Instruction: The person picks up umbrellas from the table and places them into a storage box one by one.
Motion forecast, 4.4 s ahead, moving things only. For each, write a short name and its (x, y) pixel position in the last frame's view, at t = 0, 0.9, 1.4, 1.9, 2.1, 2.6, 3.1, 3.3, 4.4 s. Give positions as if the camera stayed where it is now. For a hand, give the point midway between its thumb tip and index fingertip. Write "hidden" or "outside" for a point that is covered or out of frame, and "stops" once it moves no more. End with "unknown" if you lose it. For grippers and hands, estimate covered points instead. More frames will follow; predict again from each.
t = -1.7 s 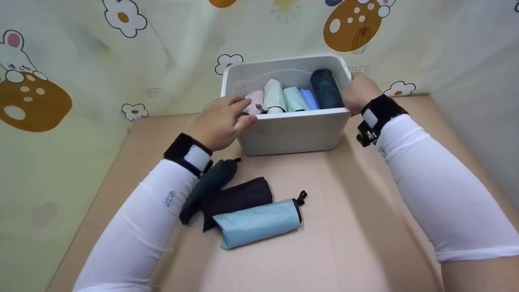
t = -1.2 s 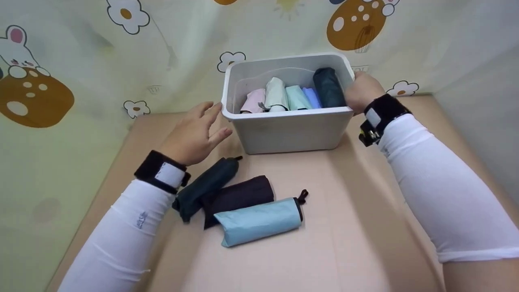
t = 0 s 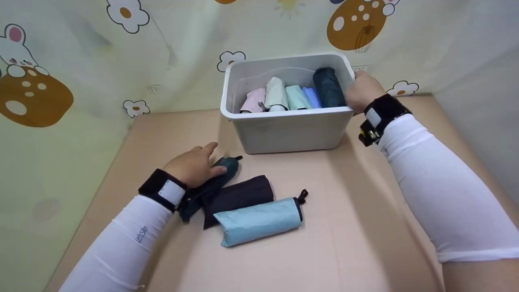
dark green folded umbrella: (208, 187) (210, 188) (210, 187) (213, 185) (213, 184) (211, 184) (201, 181) (202, 176) (206, 129)
left hand: (219, 158) (226, 167) (224, 170) (230, 172) (231, 173) (227, 169) (217, 159) (213, 154) (201, 110)

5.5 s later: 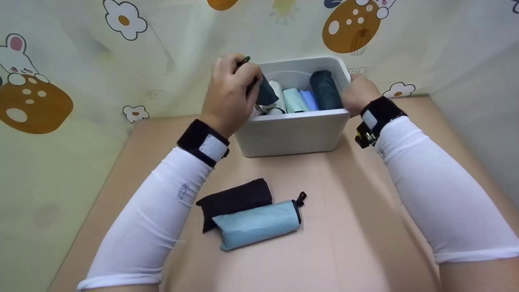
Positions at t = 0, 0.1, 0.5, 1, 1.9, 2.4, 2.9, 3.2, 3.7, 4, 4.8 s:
dark green folded umbrella: (262, 88) (266, 91) (266, 96) (259, 98) (297, 88) (303, 88) stops
left hand: (256, 79) (261, 82) (262, 89) (241, 107) (286, 97) (299, 102) (303, 90) (304, 102) (305, 99) (305, 97) (275, 117)

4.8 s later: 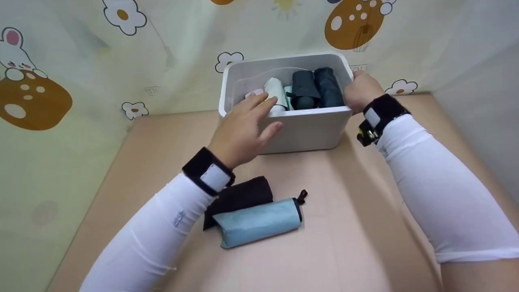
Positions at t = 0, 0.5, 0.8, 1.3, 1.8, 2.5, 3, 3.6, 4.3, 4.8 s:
black folded umbrella: (239, 198) (239, 198) (239, 198) (239, 198) (239, 198) (252, 198) (256, 196) (254, 188) (248, 179) (257, 169)
left hand: (276, 114) (263, 157) (264, 168) (265, 176) (265, 179) (264, 189) (262, 196) (258, 185) (253, 169) (256, 159)

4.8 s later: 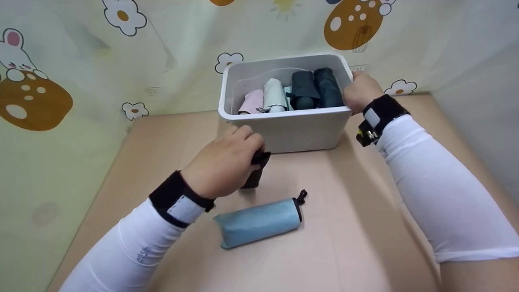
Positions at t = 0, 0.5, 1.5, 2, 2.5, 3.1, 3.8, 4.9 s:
black folded umbrella: (254, 170) (260, 140) (265, 99) (265, 97) (263, 95) (262, 94) (261, 90) (261, 90)
left hand: (256, 160) (251, 131) (253, 98) (255, 98) (256, 98) (254, 99) (257, 97) (263, 103)

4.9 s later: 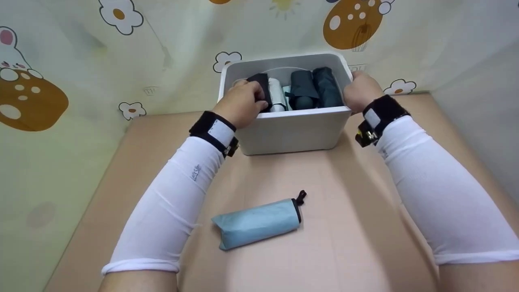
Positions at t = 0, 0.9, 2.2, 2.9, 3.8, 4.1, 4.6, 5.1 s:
left hand: (261, 103) (278, 119) (298, 189) (292, 207) (287, 215) stops

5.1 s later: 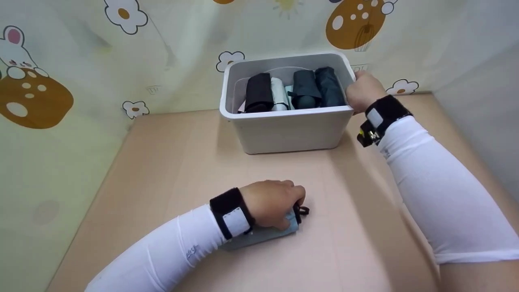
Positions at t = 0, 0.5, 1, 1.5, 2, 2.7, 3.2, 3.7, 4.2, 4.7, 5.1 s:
light blue folded umbrella: (262, 229) (260, 227) (261, 221) (284, 164) (285, 106) (284, 78) (285, 80) stops
left hand: (289, 217) (283, 215) (284, 204) (298, 158) (293, 99) (293, 94) unknown

